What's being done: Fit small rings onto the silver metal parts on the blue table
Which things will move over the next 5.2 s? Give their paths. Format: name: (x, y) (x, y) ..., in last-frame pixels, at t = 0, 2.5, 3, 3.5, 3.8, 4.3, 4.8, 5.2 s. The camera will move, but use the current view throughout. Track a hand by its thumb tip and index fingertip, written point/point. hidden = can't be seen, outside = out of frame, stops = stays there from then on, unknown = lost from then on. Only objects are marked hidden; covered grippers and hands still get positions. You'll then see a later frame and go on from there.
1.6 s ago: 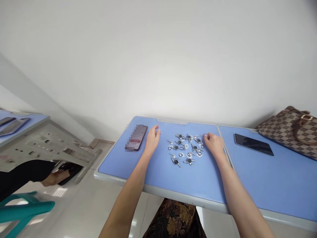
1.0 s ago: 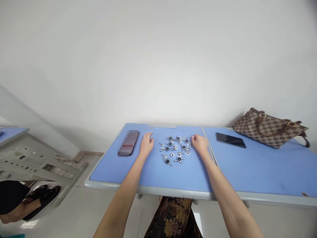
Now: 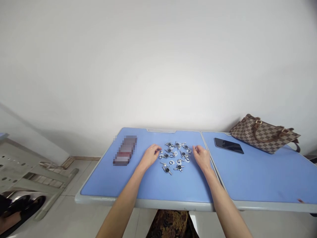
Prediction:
thin metal tool: hidden hidden hidden (154, 192) (186, 141) (198, 137) stops
left hand: (158, 152)/(162, 151) (118, 142)/(105, 137) unknown

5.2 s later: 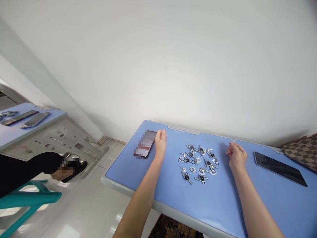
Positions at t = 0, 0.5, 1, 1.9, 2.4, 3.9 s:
thin metal tool: (234, 145) (235, 145) (233, 144) (232, 145) (222, 143) (208, 148)
left hand: (165, 130)/(163, 136) (167, 137)/(165, 131) (173, 134)/(166, 125) (159, 130)/(154, 120) (185, 140)/(184, 133) (177, 154)/(177, 157)
right hand: (229, 143)/(231, 145) (229, 143)/(231, 145) (229, 144)/(230, 141) (230, 141)/(228, 141) (226, 140)/(224, 143) (206, 150)/(207, 156)

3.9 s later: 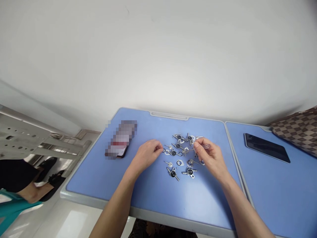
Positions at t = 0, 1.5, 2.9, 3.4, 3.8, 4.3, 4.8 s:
thin metal tool: (197, 140) (197, 147) (215, 130) (216, 130) (226, 130) stops
left hand: (161, 149)/(161, 152) (144, 137)/(131, 128) (168, 150)/(166, 135) (155, 140)/(157, 131) (155, 149)/(156, 149) (150, 153)/(150, 160) (131, 185)/(131, 192)
right hand: (195, 143)/(196, 150) (196, 142)/(195, 147) (215, 126)/(211, 126) (217, 126)/(212, 127) (226, 125)/(221, 130) (225, 124)/(217, 131) (225, 124)/(217, 131)

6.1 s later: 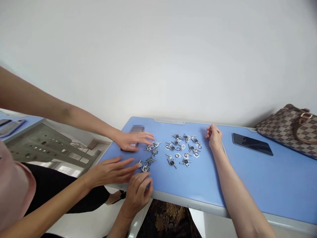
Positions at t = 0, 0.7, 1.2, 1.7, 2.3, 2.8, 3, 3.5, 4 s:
thin metal tool: (213, 128) (213, 128) (213, 128) (211, 128) (212, 128) (211, 128) (197, 133) (197, 134) (204, 150)
bunch of silver metal parts: (149, 157) (157, 147) (158, 137) (156, 138) (161, 132) stops
silver metal part with prongs: hidden hidden hidden hidden hidden (157, 138) (157, 139) (156, 151) (197, 180)
left hand: (150, 180)/(152, 178) (163, 154)/(163, 144) (164, 144)/(162, 133) (163, 147)/(157, 134) (162, 138)/(159, 128) (157, 139)/(159, 137) (157, 140)/(159, 140) (157, 152)/(159, 152) (195, 177)/(197, 179)
right hand: (213, 124)/(208, 129) (211, 124)/(207, 130) (211, 124)/(207, 130) (209, 124)/(205, 130) (210, 124)/(206, 130) (206, 125)/(206, 127) (196, 129)/(192, 134) (199, 130)/(199, 134) (207, 141)/(209, 148)

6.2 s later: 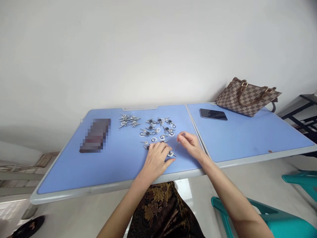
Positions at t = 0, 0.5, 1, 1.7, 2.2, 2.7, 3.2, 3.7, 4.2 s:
thin metal tool: (179, 141) (176, 144) (169, 142) (166, 144) stops
silver metal part with prongs: (171, 154) (170, 154) (167, 153) (164, 152) stops
left hand: (174, 158)/(172, 151) (171, 156)/(172, 150) (167, 154)/(169, 151) (165, 153)/(165, 150) (165, 153)/(164, 152) (165, 153)/(166, 150) stops
right hand: (180, 137)/(178, 143) (178, 140)/(177, 146) (170, 143)/(170, 146) (168, 140)/(164, 139) (165, 144)/(158, 135) (169, 141)/(166, 135) (168, 142)/(163, 134) stops

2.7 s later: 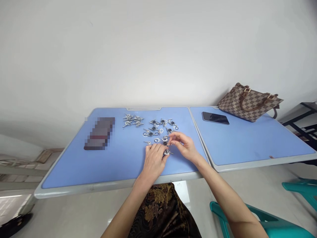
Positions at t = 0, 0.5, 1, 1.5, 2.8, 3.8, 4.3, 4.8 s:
right hand: (172, 142)/(169, 136) (171, 143)/(167, 134) (170, 144)/(166, 137) (170, 144)/(167, 136) (173, 143)/(168, 132) (171, 144)/(168, 134) (175, 141)/(172, 130) (173, 143)/(172, 132)

